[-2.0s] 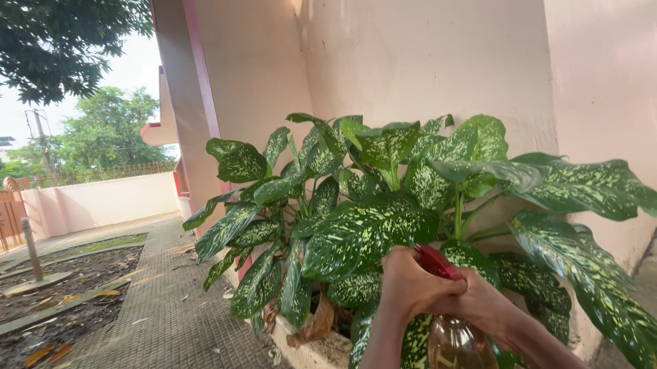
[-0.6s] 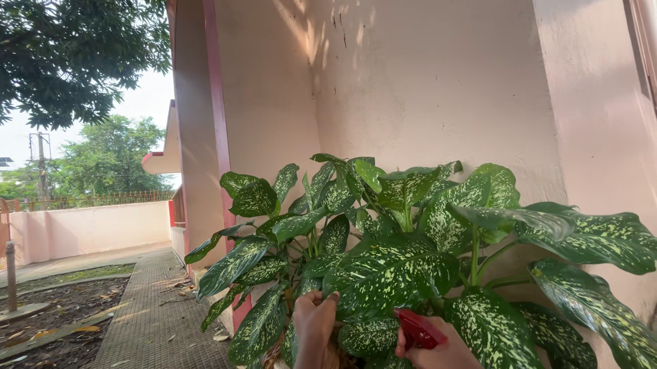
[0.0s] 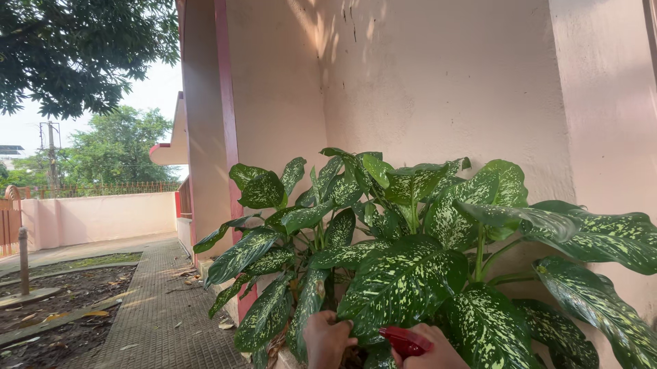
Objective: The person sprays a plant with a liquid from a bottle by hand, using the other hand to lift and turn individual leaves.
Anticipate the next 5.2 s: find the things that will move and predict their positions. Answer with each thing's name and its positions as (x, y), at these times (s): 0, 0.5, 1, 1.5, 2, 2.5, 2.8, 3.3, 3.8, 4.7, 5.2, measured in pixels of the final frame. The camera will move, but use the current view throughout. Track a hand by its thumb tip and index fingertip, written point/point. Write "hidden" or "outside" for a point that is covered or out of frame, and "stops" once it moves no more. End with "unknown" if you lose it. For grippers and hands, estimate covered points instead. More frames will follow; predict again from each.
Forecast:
amber spray bottle with red trigger: (409, 346) (429, 338) (453, 342) (491, 354) (501, 366) outside outside outside outside outside outside
left hand: (347, 323)/(345, 322) (347, 331)/(344, 328) (349, 332)/(343, 329) (348, 333)/(343, 329) (351, 329)/(340, 325) (362, 295)/(341, 276) (419, 335)/(393, 281) (373, 324)/(371, 302) (372, 337)/(371, 296) (373, 326)/(365, 297) (421, 337)/(416, 301)
right hand: (400, 360)/(396, 349) (426, 353)/(411, 341) (438, 341)/(426, 337) (472, 326)/(461, 321) (475, 327)/(466, 322) (474, 341)/(459, 337) (475, 336)/(466, 335) (485, 347)/(473, 354) (482, 349)/(467, 341) (479, 344)/(469, 334) (555, 350)/(541, 345)

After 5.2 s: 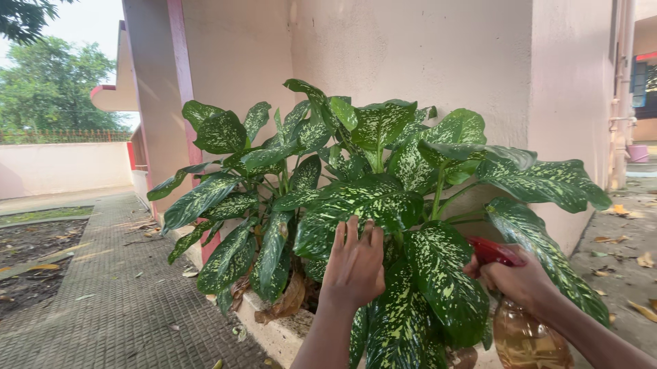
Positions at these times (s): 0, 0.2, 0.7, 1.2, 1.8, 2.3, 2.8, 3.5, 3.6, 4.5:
amber spray bottle with red trigger: (524, 318) (558, 332) (567, 361) (557, 356) (540, 347) (541, 350) (537, 342) (541, 343) (540, 344) (504, 313)
oval speckled leaf: (447, 279) (447, 279) (447, 279) (435, 284) (432, 285) (433, 284) (437, 286) (438, 285) (438, 285) (438, 268)
left hand: (373, 264)/(371, 233) (396, 279)/(395, 246) (442, 325)/(429, 274) (423, 287)/(391, 270) (416, 289)/(388, 269) (417, 292)/(395, 275) (424, 298)/(405, 284) (426, 300)/(405, 285) (428, 298)/(403, 283) (436, 281)/(407, 288)
right hand: (486, 273)/(475, 270) (509, 291)/(498, 290) (506, 314)/(503, 319) (501, 311)/(489, 308) (498, 303)/(479, 295) (493, 302)/(479, 298) (491, 298)/(478, 284) (496, 303)/(486, 303) (492, 306)/(482, 304) (479, 302)/(470, 304)

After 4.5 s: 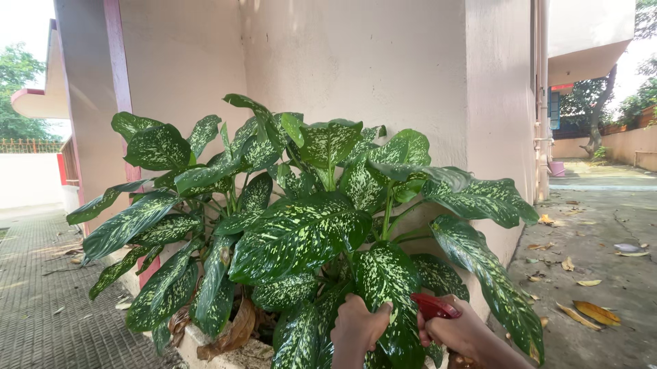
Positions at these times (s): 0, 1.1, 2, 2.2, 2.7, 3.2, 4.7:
amber spray bottle with red trigger: (454, 336) (451, 329) (484, 336) (495, 339) (497, 339) (524, 346) (564, 326)
oval speckled leaf: (390, 292) hidden hidden hidden hidden hidden (379, 310)
broad speckled leaf with notched tip: (483, 199) (483, 199) (483, 199) (483, 199) (394, 310) (417, 284) (486, 240)
left hand: (388, 306)/(360, 315) (378, 320)/(364, 308) (374, 318)/(354, 329) (373, 328)/(354, 335) (386, 323)/(364, 347) (405, 286)/(396, 301) (462, 266)/(438, 263)
right hand: (430, 326)/(422, 329) (437, 334)/(427, 324) (464, 320)/(448, 311) (459, 316)/(447, 308) (471, 334)/(464, 334) (471, 314)/(464, 314) (520, 289)/(511, 287)

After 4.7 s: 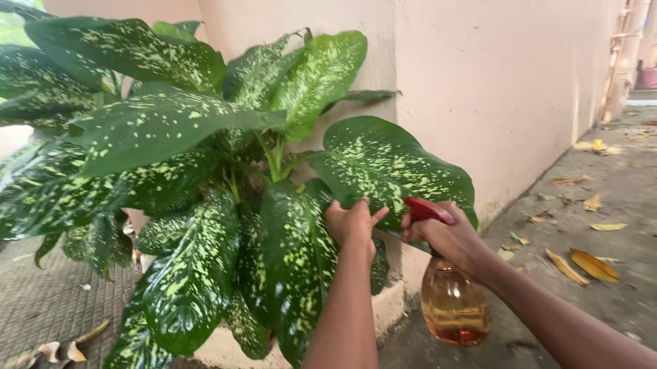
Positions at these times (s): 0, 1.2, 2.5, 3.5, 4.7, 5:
amber spray bottle with red trigger: (452, 282) (472, 276) (485, 266) (499, 241) (531, 258) (545, 260)
broad speckled leaf with notched tip: (395, 172) (408, 167) (406, 174) (405, 180) stops
left hand: (365, 201)/(345, 196) (386, 199)/(379, 194) (380, 202)/(375, 196) (377, 207)/(368, 202) (378, 207)/(364, 201) (377, 207)/(360, 200)
right hand: (415, 234)/(406, 231) (424, 205)/(434, 232) (451, 196)/(452, 226) (461, 210)/(469, 242) (495, 220)/(496, 252) (499, 230)/(525, 268)

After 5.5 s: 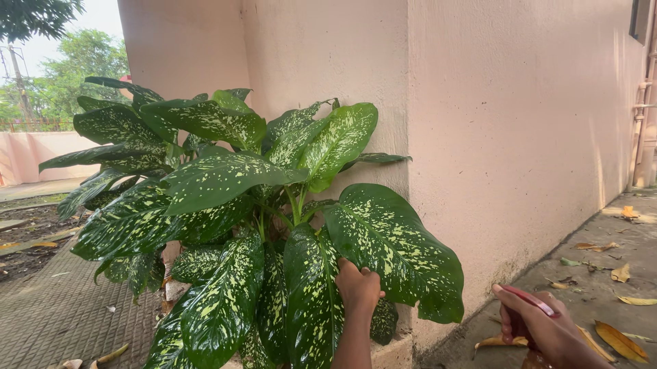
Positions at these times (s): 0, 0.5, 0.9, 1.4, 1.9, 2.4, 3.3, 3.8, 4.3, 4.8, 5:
amber spray bottle with red trigger: (537, 336) (515, 328) (482, 319) (443, 322) (425, 317) (436, 321) (441, 340) (424, 346) (437, 349) (446, 355) (446, 356)
broad speckled leaf with notched tip: (393, 249) (394, 249) (389, 246) (380, 242) (380, 237) (381, 238) (393, 237) stops
left hand: (365, 270)/(352, 264) (364, 271)/(346, 262) (365, 271)/(349, 263) (365, 272)/(349, 262) (363, 273)/(347, 264) (364, 270)/(348, 262) (371, 274)/(351, 259) (381, 266)/(362, 264) (378, 275)/(362, 263) stops
right hand: (495, 286)/(504, 320) (482, 265)/(479, 292) (448, 254)/(448, 284) (419, 240)/(412, 273) (405, 241)/(394, 265) (411, 235)/(405, 266) (411, 256)/(400, 277) (388, 261)/(385, 255) (398, 262)/(395, 254) (401, 263)/(396, 268) (404, 263)/(404, 263)

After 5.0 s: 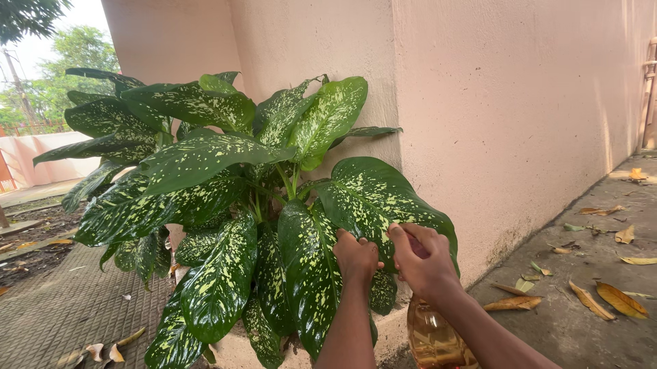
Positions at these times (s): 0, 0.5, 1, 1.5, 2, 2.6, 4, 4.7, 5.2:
amber spray bottle with red trigger: (437, 316) (440, 313) (476, 318) (435, 317) (414, 332) (424, 338) (425, 341) (444, 329) (465, 323)
broad speckled leaf with notched tip: (384, 209) (383, 207) (390, 175) stops
long speckled leaf with yellow tip: (310, 275) (310, 275) (310, 275) (282, 257) (284, 253) (273, 255) (250, 252) stops
left hand: (368, 245)/(347, 234) (365, 240)/(350, 235) (366, 239)/(363, 248) (334, 283)/(330, 265) (332, 300)/(328, 274) (318, 288)/(321, 270) (303, 285)/(300, 276) (302, 283)/(299, 281) (304, 279)/(301, 283)
right hand: (394, 231)/(396, 232) (395, 224)/(385, 230) (419, 252)/(415, 269) (408, 252)/(399, 285) (378, 260)/(379, 289) (386, 257)/(385, 282) (380, 266)/(381, 297) (405, 264)/(404, 286) (437, 259)/(427, 274)

